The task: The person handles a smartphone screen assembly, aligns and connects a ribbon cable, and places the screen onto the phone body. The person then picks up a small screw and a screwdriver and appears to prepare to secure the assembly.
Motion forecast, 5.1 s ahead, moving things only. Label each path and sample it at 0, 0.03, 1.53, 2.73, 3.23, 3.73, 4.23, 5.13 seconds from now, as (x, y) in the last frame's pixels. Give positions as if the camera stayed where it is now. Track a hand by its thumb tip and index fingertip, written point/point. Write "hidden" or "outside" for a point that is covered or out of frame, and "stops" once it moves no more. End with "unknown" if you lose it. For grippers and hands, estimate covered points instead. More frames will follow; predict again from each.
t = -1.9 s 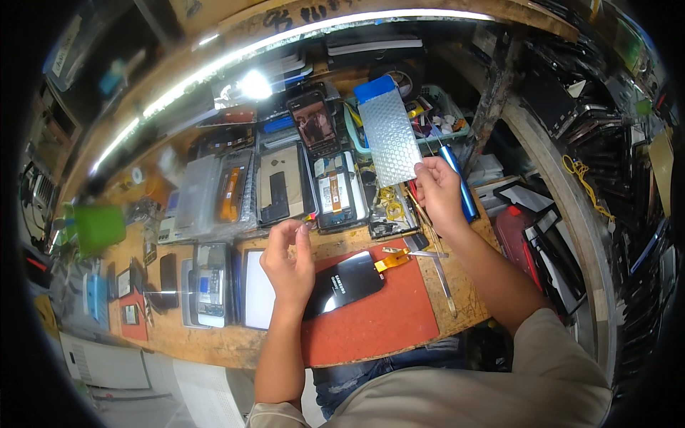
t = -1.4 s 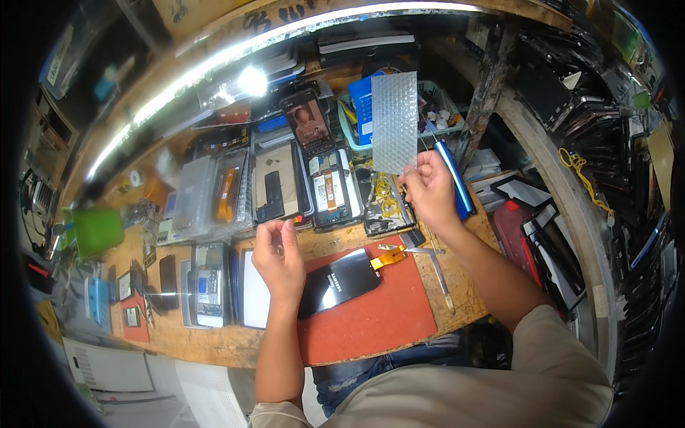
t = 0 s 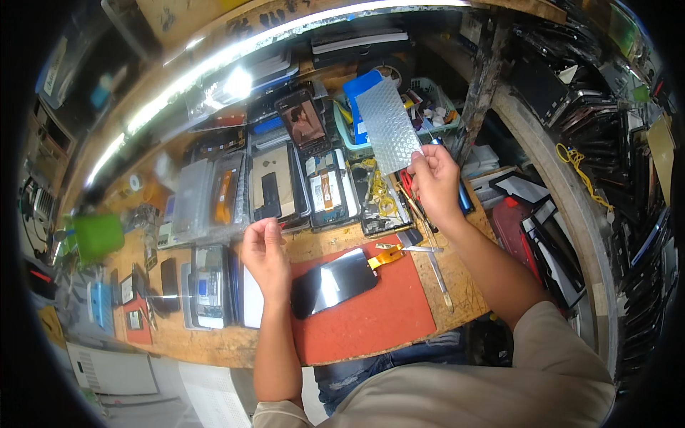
clear bubble wrap sleeve: (387, 126) (388, 127) (370, 99) stops
right hand: (411, 154)/(413, 157) (412, 153)/(413, 157) (389, 184)/(392, 169) (395, 191)/(393, 180) (397, 181)/(400, 178) stops

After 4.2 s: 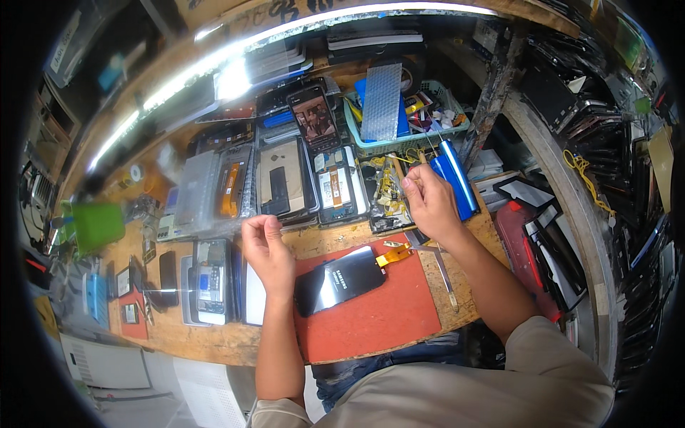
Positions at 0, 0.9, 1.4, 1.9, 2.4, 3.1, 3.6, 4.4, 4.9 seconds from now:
left hand: (269, 216)/(273, 223) (273, 216)/(280, 226) (265, 218)/(284, 238) (262, 218)/(276, 236) (274, 215)/(281, 220) (282, 216)/(277, 230) (276, 215)/(277, 221) (259, 216)/(269, 235) (270, 217)/(274, 224)

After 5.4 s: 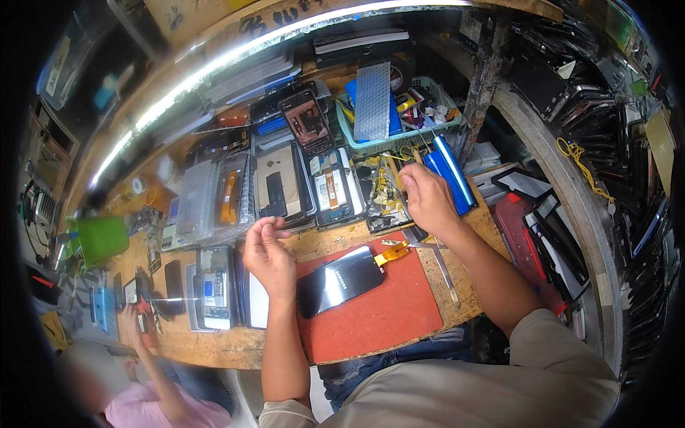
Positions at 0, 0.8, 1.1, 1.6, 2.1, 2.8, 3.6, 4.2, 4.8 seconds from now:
left hand: (266, 223)/(273, 218) (270, 220)/(277, 236) (262, 223)/(278, 244) (268, 221)/(278, 231) (256, 220)/(271, 234) (275, 220)/(277, 216) (274, 221)/(276, 219) (267, 219)/(278, 224) (281, 213)/(286, 230)
right hand: (403, 177)/(406, 177) (398, 178)/(408, 186) (402, 179)/(404, 179) (398, 183)/(402, 182) (396, 180)/(408, 190) (391, 185)/(406, 192) (397, 181)/(406, 186) (408, 181)/(405, 176) (411, 171)/(418, 181)

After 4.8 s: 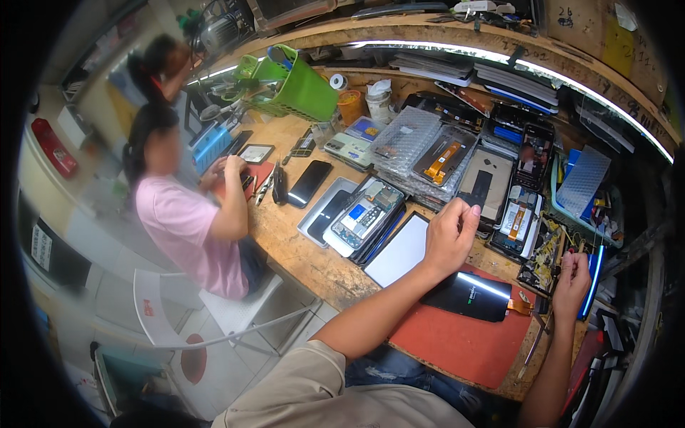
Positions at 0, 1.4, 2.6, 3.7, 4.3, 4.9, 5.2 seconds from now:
left hand: (477, 208)/(465, 223) (454, 198)/(451, 200) (455, 202)/(454, 202) (431, 182)/(432, 175) (434, 182)/(433, 181) stops
right hand: (568, 255)/(565, 266) (553, 257)/(555, 264) (555, 257)/(556, 261) (554, 256)/(556, 267) (556, 255)/(557, 270) (557, 260)/(557, 266) (562, 256)/(559, 268)

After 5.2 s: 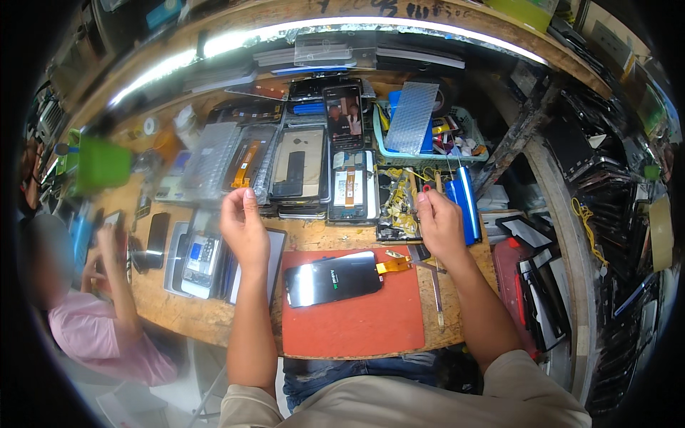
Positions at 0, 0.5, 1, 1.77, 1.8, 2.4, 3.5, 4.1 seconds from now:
right hand: (420, 197)/(424, 208) (414, 203)/(421, 210) (400, 222)/(398, 211) (412, 201)/(419, 207) (412, 201)/(419, 207) (412, 200)/(417, 204) (415, 200)/(419, 198) (411, 205)/(414, 203)

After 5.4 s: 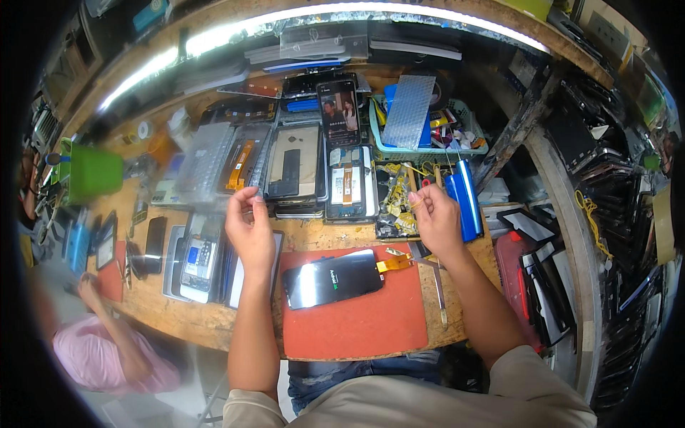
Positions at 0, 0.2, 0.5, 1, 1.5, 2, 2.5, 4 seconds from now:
left hand: (257, 197)/(254, 189) (261, 198)/(260, 191) (258, 197)/(256, 189) (280, 201)/(283, 197) (281, 196)/(281, 194) (312, 226)/(310, 219) (305, 211)/(301, 213) (292, 201)/(288, 203)
right hand: (409, 195)/(419, 203) (408, 196)/(415, 204) (406, 199)/(414, 206) (405, 202)/(417, 211) (406, 199)/(418, 213) (405, 205)/(411, 203) (404, 207)/(407, 206) (411, 199)/(415, 201)

